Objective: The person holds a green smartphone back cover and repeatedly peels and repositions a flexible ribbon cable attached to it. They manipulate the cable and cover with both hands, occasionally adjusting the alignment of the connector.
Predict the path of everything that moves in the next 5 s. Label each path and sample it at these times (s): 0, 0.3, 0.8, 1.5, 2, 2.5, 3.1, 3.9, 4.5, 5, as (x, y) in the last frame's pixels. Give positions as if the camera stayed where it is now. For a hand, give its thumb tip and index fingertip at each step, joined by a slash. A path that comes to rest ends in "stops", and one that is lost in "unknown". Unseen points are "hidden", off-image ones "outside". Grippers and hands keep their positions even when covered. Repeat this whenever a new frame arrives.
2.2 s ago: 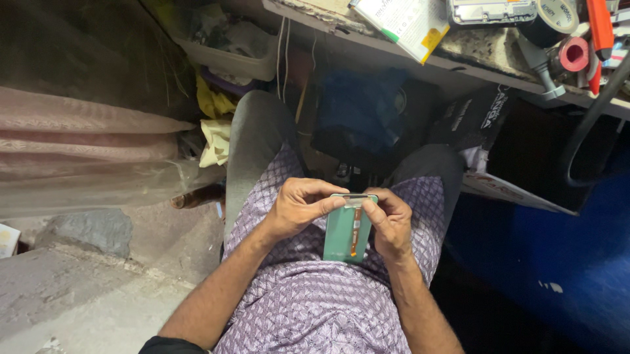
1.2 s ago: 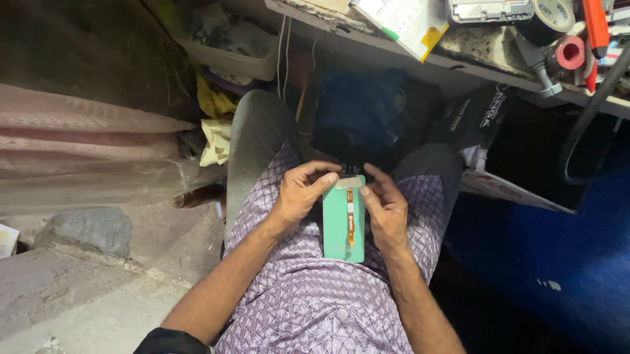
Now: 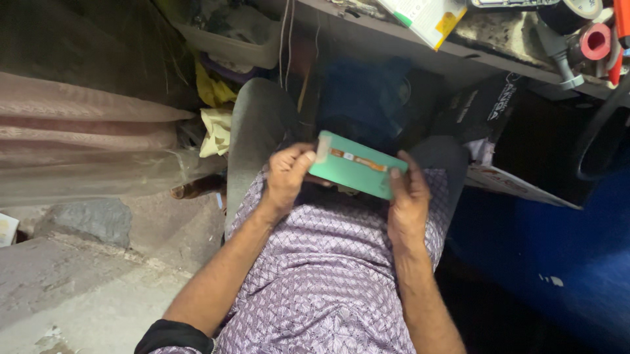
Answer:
green phone panel with orange ribbon cable: (357, 165) (367, 174) stops
small beige tape strip: (323, 149) (329, 166) (331, 170) (331, 171) (329, 169) (326, 167) stops
left hand: (316, 149)/(329, 150) (326, 168)/(336, 174) (328, 174)/(336, 179) (328, 174)/(335, 180) (325, 171)/(333, 178) (322, 169)/(328, 176) stops
right hand: (391, 168)/(395, 151) (406, 164)/(406, 150) (411, 164)/(409, 152) (412, 165)/(410, 152) (414, 167)/(410, 155) (452, 178)/(410, 164) (439, 175)/(406, 171) (418, 168)/(407, 168) (430, 172)/(407, 169) (420, 171)/(405, 175)

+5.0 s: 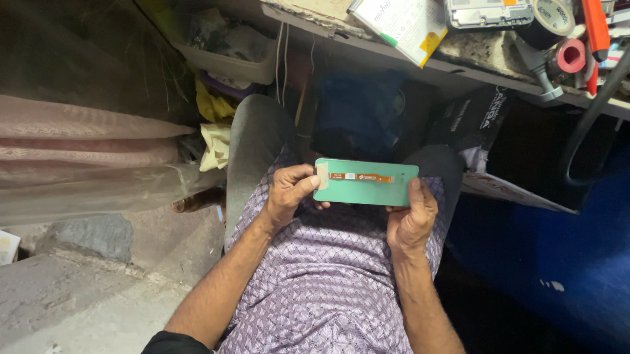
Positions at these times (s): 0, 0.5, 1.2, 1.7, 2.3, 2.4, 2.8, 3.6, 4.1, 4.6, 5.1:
green phone panel with orange ribbon cable: (365, 183) (365, 183) (365, 183) (354, 185) (349, 177) (352, 181) (351, 181) (355, 171) (360, 178) (367, 184) (369, 185)
small beige tape strip: (322, 176) (322, 176) (321, 176) hidden hidden hidden hidden (317, 166) (329, 176) (339, 182) (339, 184)
left hand: (319, 176)/(328, 182) (319, 176)/(328, 182) (320, 177)/(328, 183) (318, 170)/(329, 176) (322, 179)/(330, 170) (329, 189)/(337, 177) (329, 191)/(337, 178) (315, 165)/(337, 160) (327, 173)/(344, 167) (336, 186)/(348, 190) (337, 188)/(347, 198)
right hand: (416, 180)/(402, 184) (416, 180)/(401, 183) (416, 181)/(400, 184) (400, 179)/(387, 184) (379, 182)/(378, 168) (379, 180)/(383, 161) (380, 180)/(384, 161) (387, 179)/(390, 165) (342, 199)/(344, 190) stops

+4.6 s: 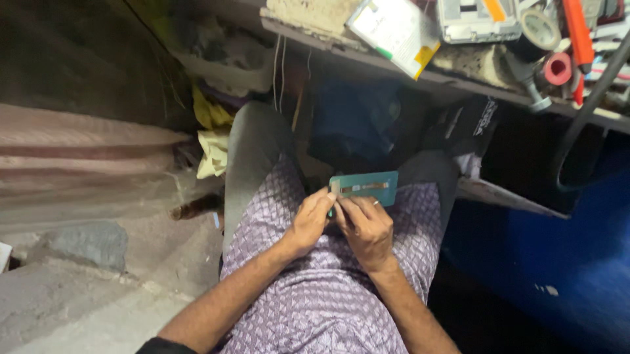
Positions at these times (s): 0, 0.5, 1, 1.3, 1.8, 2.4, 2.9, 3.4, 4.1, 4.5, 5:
small beige tape strip: (336, 188) (336, 190) (337, 190) (343, 192) (342, 193) (341, 194) (344, 196) stops
left hand: (332, 192)/(345, 196) (334, 195)/(343, 204) (332, 192)/(344, 188) (338, 199)/(349, 192) (339, 201)/(349, 195) (338, 202)/(351, 197) (342, 205)/(349, 200) stops
right hand: (337, 205)/(340, 198) (338, 204)/(343, 198) (347, 197)/(352, 186) (346, 196)/(351, 186) (346, 198)/(349, 189) (346, 199)/(349, 190) (348, 200)/(352, 195) (350, 198)/(356, 192) (351, 198)/(357, 196) stops

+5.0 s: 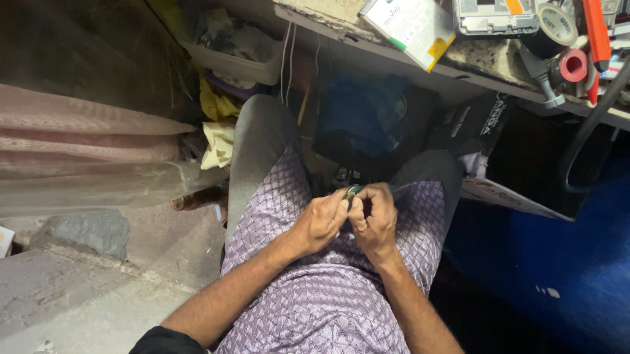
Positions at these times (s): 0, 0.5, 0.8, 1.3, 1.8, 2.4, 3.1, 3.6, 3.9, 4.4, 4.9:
green phone panel with orange ribbon cable: (368, 192) (371, 196) (371, 196) (373, 200) (371, 203) (356, 184) (356, 176) (360, 176) stops
small beige tape strip: (350, 195) (346, 193) (346, 193) (347, 195) (342, 196) (324, 217) (338, 23) hidden hidden hidden hidden
left hand: (347, 201)/(355, 192) (342, 194)/(349, 200) (341, 195)/(349, 199) (341, 196)/(352, 194) (338, 191)/(348, 194) (325, 166)/(330, 184) (327, 159)/(338, 171) (333, 154)/(337, 174) (330, 156)/(346, 167) stops
right hand: (354, 198)/(361, 196) (348, 198)/(356, 195) (346, 199)/(353, 195) (349, 197)/(355, 191) (344, 205)/(347, 196) (332, 232)/(334, 225) (350, 14)/(357, 23) (356, 35)/outside (363, 18)/(359, 11) (348, 26)/outside (339, 20)/(341, 11)

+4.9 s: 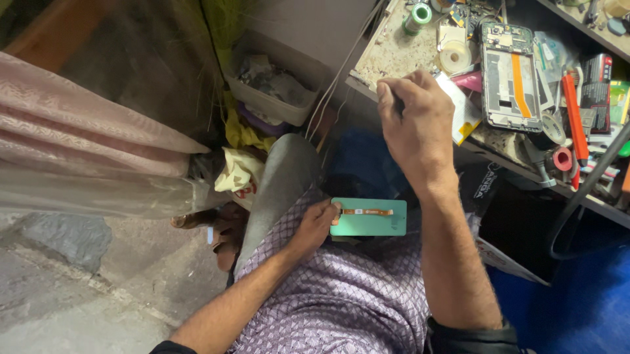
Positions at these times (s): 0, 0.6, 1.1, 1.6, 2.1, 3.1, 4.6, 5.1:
green phone panel with orange ribbon cable: (368, 216) (367, 216) (366, 215) (361, 219) (350, 264) (341, 268) (346, 268) (346, 274)
left hand: (342, 196)/(351, 209) (340, 197)/(345, 209) (341, 194)/(343, 210) (341, 196)/(348, 208) (336, 238)/(343, 224) (336, 236)/(341, 219) (334, 235)/(343, 217) (341, 242)/(347, 223)
right hand: (379, 89)/(381, 83) (386, 88)/(383, 87) (371, 98)/(377, 86) (383, 160)/(403, 138) (370, 276)/(365, 266) (353, 273)/(343, 267) (363, 269)/(349, 259) (364, 264)/(356, 254)

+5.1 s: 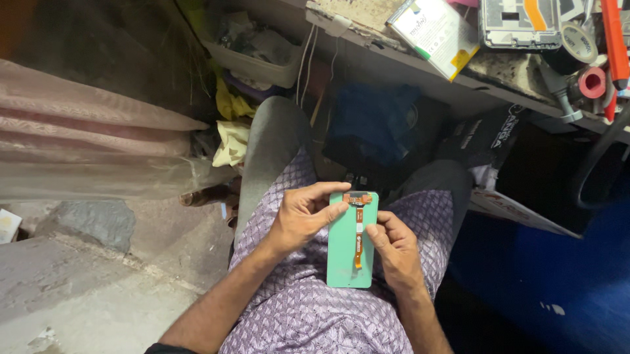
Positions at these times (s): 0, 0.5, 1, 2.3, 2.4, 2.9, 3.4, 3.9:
green phone panel with orange ribbon cable: (351, 240) (351, 204) (365, 203) stops
left hand: (342, 208)/(348, 187) (319, 180)/(314, 160) (334, 202)/(346, 184) (343, 230)/(347, 162) (344, 229)/(348, 164) (342, 229)/(347, 169) (336, 203)/(342, 165) (333, 190)/(342, 167)
right hand: (371, 229)/(362, 219) (383, 217)/(371, 201) (423, 199)/(396, 197) (412, 191)/(397, 190) (414, 191)/(399, 191) (426, 193)/(407, 195) (434, 196)/(411, 195) (430, 203)/(404, 198)

